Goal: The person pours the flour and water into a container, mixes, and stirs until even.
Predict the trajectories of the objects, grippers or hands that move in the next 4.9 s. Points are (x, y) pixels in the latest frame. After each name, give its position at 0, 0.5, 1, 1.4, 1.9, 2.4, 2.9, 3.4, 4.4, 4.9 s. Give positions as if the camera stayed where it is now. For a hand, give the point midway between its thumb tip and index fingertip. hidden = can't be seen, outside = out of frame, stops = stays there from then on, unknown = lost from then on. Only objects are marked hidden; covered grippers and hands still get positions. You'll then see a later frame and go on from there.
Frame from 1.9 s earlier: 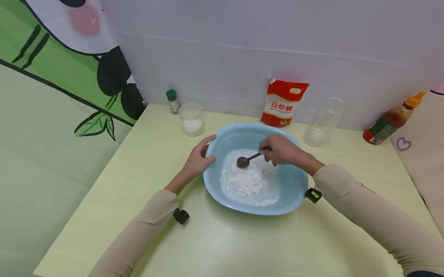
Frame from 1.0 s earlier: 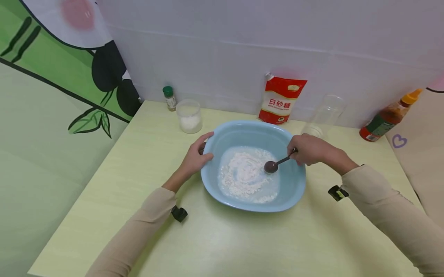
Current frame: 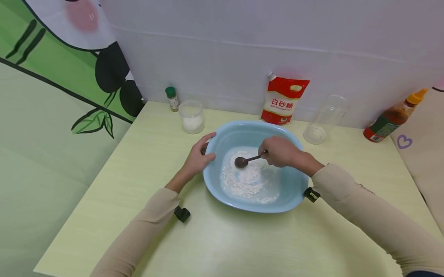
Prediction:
dark brown spoon: (250, 159) (267, 176) (270, 157) (253, 154) (244, 167) (269, 182) (272, 155) (261, 157) (263, 168) (281, 161)
right hand: (255, 159) (273, 171) (273, 155) (256, 154) (248, 164) (271, 174) (275, 153) (263, 154) (268, 165) (282, 159)

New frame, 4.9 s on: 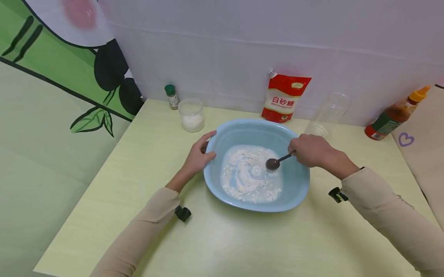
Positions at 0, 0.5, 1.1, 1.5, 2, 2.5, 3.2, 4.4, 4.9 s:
dark brown spoon: (282, 159) (262, 149) (254, 163) (266, 173) (281, 155) (256, 149) (268, 176) (245, 170) (264, 169)
right hand: (283, 157) (265, 151) (259, 164) (273, 170) (285, 156) (260, 150) (272, 169) (251, 163) (268, 162)

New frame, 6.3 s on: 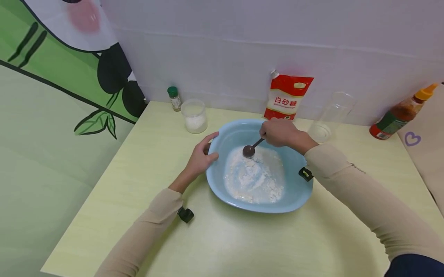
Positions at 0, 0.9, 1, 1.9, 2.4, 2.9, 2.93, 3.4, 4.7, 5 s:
dark brown spoon: (257, 144) (267, 177) (276, 172) (258, 155) (264, 171) (285, 152) (283, 151) (266, 155) (281, 182) (288, 157)
right hand: (257, 141) (269, 169) (276, 164) (261, 156) (269, 168) (286, 152) (286, 152) (271, 158) (284, 174) (288, 153)

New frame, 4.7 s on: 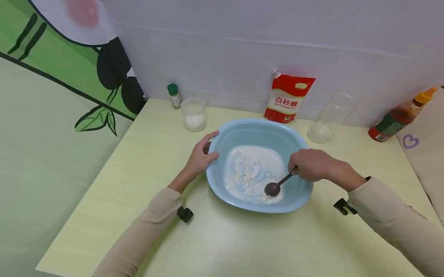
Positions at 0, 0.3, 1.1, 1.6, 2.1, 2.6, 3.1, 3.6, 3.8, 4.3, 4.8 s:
dark brown spoon: (282, 182) (288, 157) (255, 176) (288, 156) (258, 150) (261, 175) (276, 152) (253, 148) (247, 161) (274, 178) (269, 145)
right hand: (284, 174) (289, 153) (261, 171) (289, 153) (261, 152) (267, 170) (279, 150) (257, 150) (251, 162) (276, 170) (272, 146)

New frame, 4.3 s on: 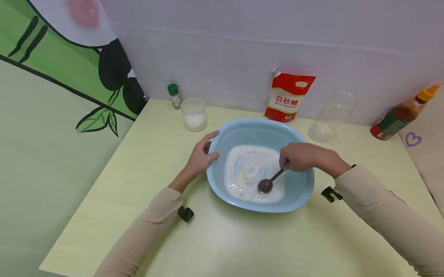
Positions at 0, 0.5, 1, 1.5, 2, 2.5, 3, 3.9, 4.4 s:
dark brown spoon: (274, 177) (269, 144) (245, 177) (271, 159) (257, 154) (258, 172) (271, 151) (267, 167) (277, 153)
right hand: (276, 169) (272, 145) (250, 168) (274, 155) (262, 152) (264, 166) (275, 149) (274, 164) (281, 151)

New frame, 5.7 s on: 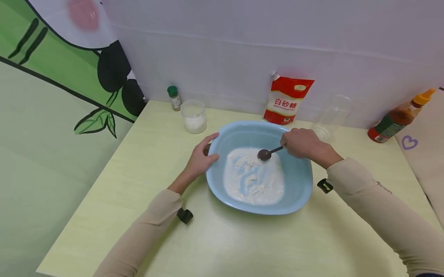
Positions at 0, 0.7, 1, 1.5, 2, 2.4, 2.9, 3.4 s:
dark brown spoon: (273, 151) (250, 165) (251, 183) (279, 168) (266, 166) (264, 170) (273, 182) (274, 162)
right hand: (277, 150) (253, 164) (254, 178) (281, 163) (271, 163) (268, 170) (276, 176) (279, 160)

